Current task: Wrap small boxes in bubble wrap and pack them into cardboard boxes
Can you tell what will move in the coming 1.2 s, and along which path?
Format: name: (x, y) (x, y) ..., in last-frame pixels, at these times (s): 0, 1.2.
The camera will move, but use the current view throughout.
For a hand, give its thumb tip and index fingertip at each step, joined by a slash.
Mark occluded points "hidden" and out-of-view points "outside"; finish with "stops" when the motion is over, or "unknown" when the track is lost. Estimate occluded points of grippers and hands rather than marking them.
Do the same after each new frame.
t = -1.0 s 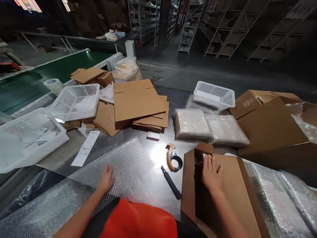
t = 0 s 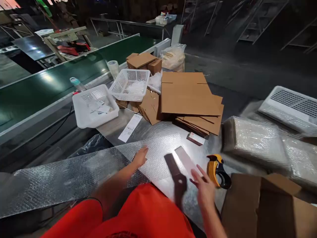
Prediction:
bubble wrap strip: (92, 173) (105, 169)
right hand: (184, 166)/(188, 163) (198, 142)/(197, 135)

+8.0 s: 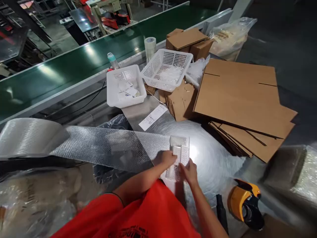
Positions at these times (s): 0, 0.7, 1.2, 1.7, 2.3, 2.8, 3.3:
bubble wrap strip: (111, 147) (115, 150) (112, 150) (115, 148) (117, 153) (114, 150) (117, 148)
long white product box: (174, 161) (178, 154) hidden hidden hidden hidden hidden
bubble-wrapped package: hidden hidden (173, 152) (197, 158) (197, 162) stops
black utility knife: (221, 213) (221, 213) (221, 213) (221, 213) outside (208, 196) (176, 143)
left hand: (175, 158)/(175, 159) (178, 154)/(177, 155) (161, 158)/(163, 149) (168, 173)/(169, 155) (168, 167)/(169, 154) (169, 159)/(174, 141) (165, 157)/(174, 140)
right hand: (180, 162)/(183, 159) (177, 167)/(178, 157) (166, 164)/(173, 153) (190, 166)/(200, 156) (213, 199)/(222, 195) (200, 195)/(198, 188) (177, 149)/(175, 152)

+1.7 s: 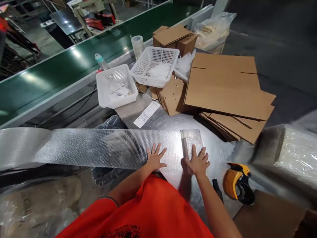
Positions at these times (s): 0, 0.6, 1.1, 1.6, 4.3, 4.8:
bubble wrap strip: (111, 148) (119, 160) (115, 153) (114, 138) (91, 160) (91, 160)
bubble-wrapped package: (192, 148) (193, 152) (193, 152) (193, 152) (178, 143) (173, 145)
black utility knife: (217, 190) (226, 212) (200, 178) (170, 137) hidden hidden
yellow tape dispenser: (238, 183) (238, 183) (238, 183) (238, 183) (238, 183) (246, 184)
left hand: (166, 166)/(165, 149) (166, 160)/(165, 148) (166, 153)/(170, 135) (162, 151)/(169, 134) (182, 155)/(182, 139) (173, 151)/(179, 142)
right hand: (186, 156)/(194, 146) (209, 183)/(217, 179) (197, 181)/(195, 175) (172, 142)/(171, 145) (173, 149)/(171, 150) (233, 187)/(239, 187)

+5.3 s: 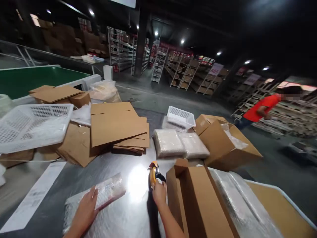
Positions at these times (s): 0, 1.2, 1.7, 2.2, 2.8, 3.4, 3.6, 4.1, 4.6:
bubble-wrapped package: (97, 200) (99, 194) (100, 194) (98, 193) (97, 176) (98, 166) (97, 170) (98, 188) (98, 186)
yellow tape dispenser: (156, 175) (72, 204) (82, 230) (87, 224) (83, 193) (83, 159) (83, 179) (91, 212) (99, 221)
left hand: (93, 205)/(99, 192) (90, 208)/(92, 183) (88, 218)/(97, 182) (91, 211)/(99, 184) (89, 175)/(92, 164) (90, 178)/(94, 158) (91, 185)/(93, 165) (95, 204)/(94, 178) (94, 202)/(94, 177)
right hand: (154, 184)/(152, 185) (96, 195)/(99, 203) (100, 230)/outside (100, 230)/outside (98, 196)/(98, 202) (98, 169)/(98, 176) (100, 193)/(101, 203) (106, 219)/(107, 227) (113, 228)/(112, 232)

